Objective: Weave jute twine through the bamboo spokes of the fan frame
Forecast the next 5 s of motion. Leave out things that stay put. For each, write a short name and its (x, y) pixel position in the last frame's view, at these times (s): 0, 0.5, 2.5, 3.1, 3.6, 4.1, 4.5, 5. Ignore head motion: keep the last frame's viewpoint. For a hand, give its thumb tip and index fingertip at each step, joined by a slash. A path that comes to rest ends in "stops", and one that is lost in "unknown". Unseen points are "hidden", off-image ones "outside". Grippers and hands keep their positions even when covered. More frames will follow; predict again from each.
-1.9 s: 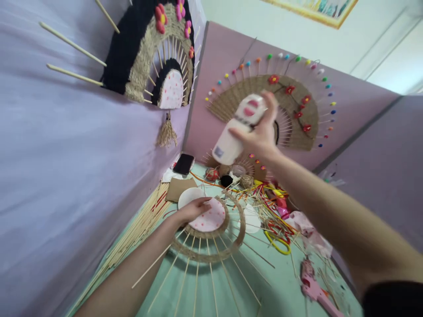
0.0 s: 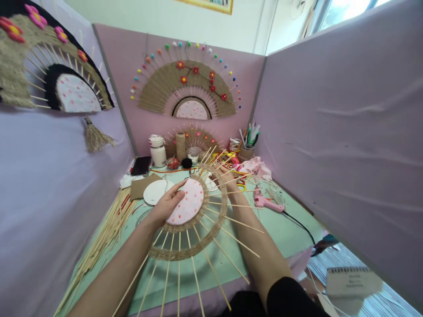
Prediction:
bamboo-spoke fan frame with dotted center: (192, 210) (203, 219) (208, 229) (199, 233) (197, 233) stops
long strand of jute twine: hidden hidden hidden (208, 180) (214, 174) (216, 168) (216, 166) (217, 172)
left hand: (188, 190)/(188, 181) (197, 198)/(197, 188) (202, 209)/(204, 195) (201, 183)/(199, 183) (200, 186)/(199, 180) (201, 190)/(199, 183) (201, 190)/(199, 184) (197, 187)/(196, 182)

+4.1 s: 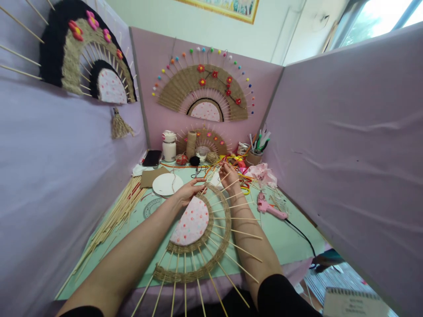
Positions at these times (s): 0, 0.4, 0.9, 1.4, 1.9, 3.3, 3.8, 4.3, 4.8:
bamboo-spoke fan frame with dotted center: (198, 229) (199, 229) (196, 227) (190, 211) (185, 215) (182, 220) (182, 219) (182, 224) (181, 224)
long strand of jute twine: (223, 167) (224, 166) (223, 172) (211, 178) (211, 178) (215, 176) (214, 187) (215, 187) (219, 172)
left hand: (207, 186)/(205, 180) (207, 186)/(205, 181) (204, 183)/(203, 178) (188, 170)/(189, 165) (186, 169)/(187, 166) (185, 172)/(188, 170) (181, 171)/(190, 170) (186, 178)/(191, 174) (181, 173)/(189, 174)
right hand: (223, 164)/(225, 162) (227, 164)/(226, 163) (224, 167)/(225, 170) (205, 184)/(205, 183) (210, 174)/(213, 177) (215, 177)/(216, 173) (216, 189)/(212, 186) (216, 189)/(212, 188) (219, 173)/(220, 173)

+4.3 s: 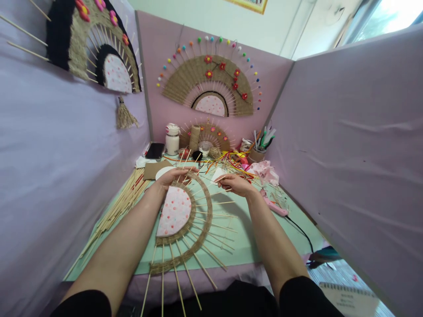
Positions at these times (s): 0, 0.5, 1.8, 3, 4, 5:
bamboo-spoke fan frame with dotted center: (184, 216) (183, 215) (179, 211) (175, 207) (184, 187) (195, 200)
long strand of jute twine: (217, 181) (223, 167) (221, 177) (228, 162) (203, 184) (209, 189)
left hand: (189, 172)/(195, 168) (185, 166)/(192, 168) (175, 162)/(183, 161) (164, 158)/(174, 156) (155, 150)/(163, 147) unknown
right hand: (219, 183)/(215, 182) (223, 167)/(223, 168) (228, 167)/(219, 178) (232, 158)/(226, 164) (218, 172)/(205, 175) (214, 185)/(210, 185)

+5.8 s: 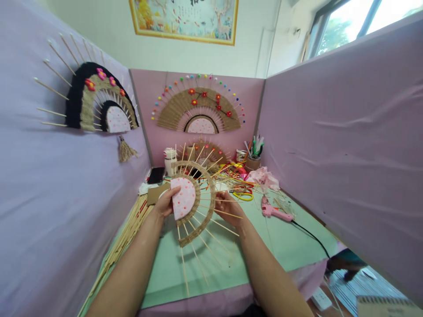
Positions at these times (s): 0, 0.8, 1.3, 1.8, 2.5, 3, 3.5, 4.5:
bamboo-spoke fan frame with dotted center: (192, 198) (180, 198) (179, 197) (179, 192) (171, 195) (164, 195) (165, 195) (192, 199)
long strand of jute twine: (217, 195) (228, 195) (226, 197) (212, 197) (219, 160) (223, 138) (268, 119) (222, 198)
left hand: (183, 189)/(186, 187) (172, 189)/(174, 187) (170, 188)/(173, 184) (169, 185)/(171, 180) (159, 185)/(164, 179) (153, 184)/(163, 179) (153, 181)/(165, 182) (181, 191)/(185, 185)
right hand: (221, 191)/(217, 194) (236, 186)/(234, 189) (232, 187)/(231, 190) (214, 198)/(211, 199) (221, 156)/(223, 162) (229, 93)/(233, 102) (266, 67)/(254, 52) (223, 192)/(219, 192)

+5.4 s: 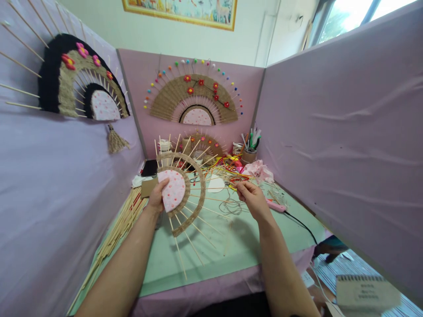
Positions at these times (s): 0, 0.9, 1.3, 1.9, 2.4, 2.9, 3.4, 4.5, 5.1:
bamboo-spoke fan frame with dotted center: (180, 189) (186, 182) (184, 182) (184, 182) (181, 180) (180, 179) (182, 179) (188, 179) (183, 175)
long strand of jute twine: (231, 203) (222, 206) (227, 205) (231, 202) (235, 203) (234, 201) (222, 206) (225, 209) (236, 201)
left hand: (170, 181)/(174, 176) (174, 179)/(178, 176) (172, 179)/(174, 176) (172, 179)/(175, 176) (169, 177)/(170, 174) (168, 177)/(170, 174) (173, 179)/(175, 176) (192, 189)/(192, 186) (184, 186)/(183, 183)
right hand: (237, 183)/(235, 188) (231, 183)/(218, 189) (235, 183)/(222, 189) (244, 181)/(231, 188) (245, 183)/(236, 189) (241, 186)/(236, 186) (216, 200)/(211, 197) (218, 200)/(220, 187) (234, 202)/(231, 191)

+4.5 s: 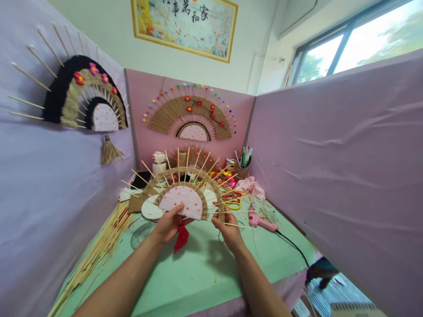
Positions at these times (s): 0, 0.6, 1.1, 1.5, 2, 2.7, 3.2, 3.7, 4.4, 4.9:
bamboo-spoke fan frame with dotted center: (183, 194) (178, 189) (176, 190) (179, 191) (176, 188) (176, 188) (174, 187) (172, 186) (175, 187) (175, 189)
long strand of jute twine: (219, 227) (230, 219) (231, 219) (234, 220) (231, 221) (225, 228) (230, 222) (229, 221) (219, 226) (230, 221)
left hand: (186, 205)/(186, 201) (178, 201)/(177, 198) (177, 200)/(175, 198) (180, 201)/(177, 200) (177, 199)/(174, 196) stops
right hand: (212, 218)/(214, 204) (228, 220)/(225, 208) (244, 209)/(243, 210) (250, 207)/(249, 209) (238, 211)/(232, 208) (222, 223)/(215, 216) (240, 219)/(235, 215) (239, 223)/(235, 225) (215, 235)/(210, 238) (237, 214)/(240, 221)

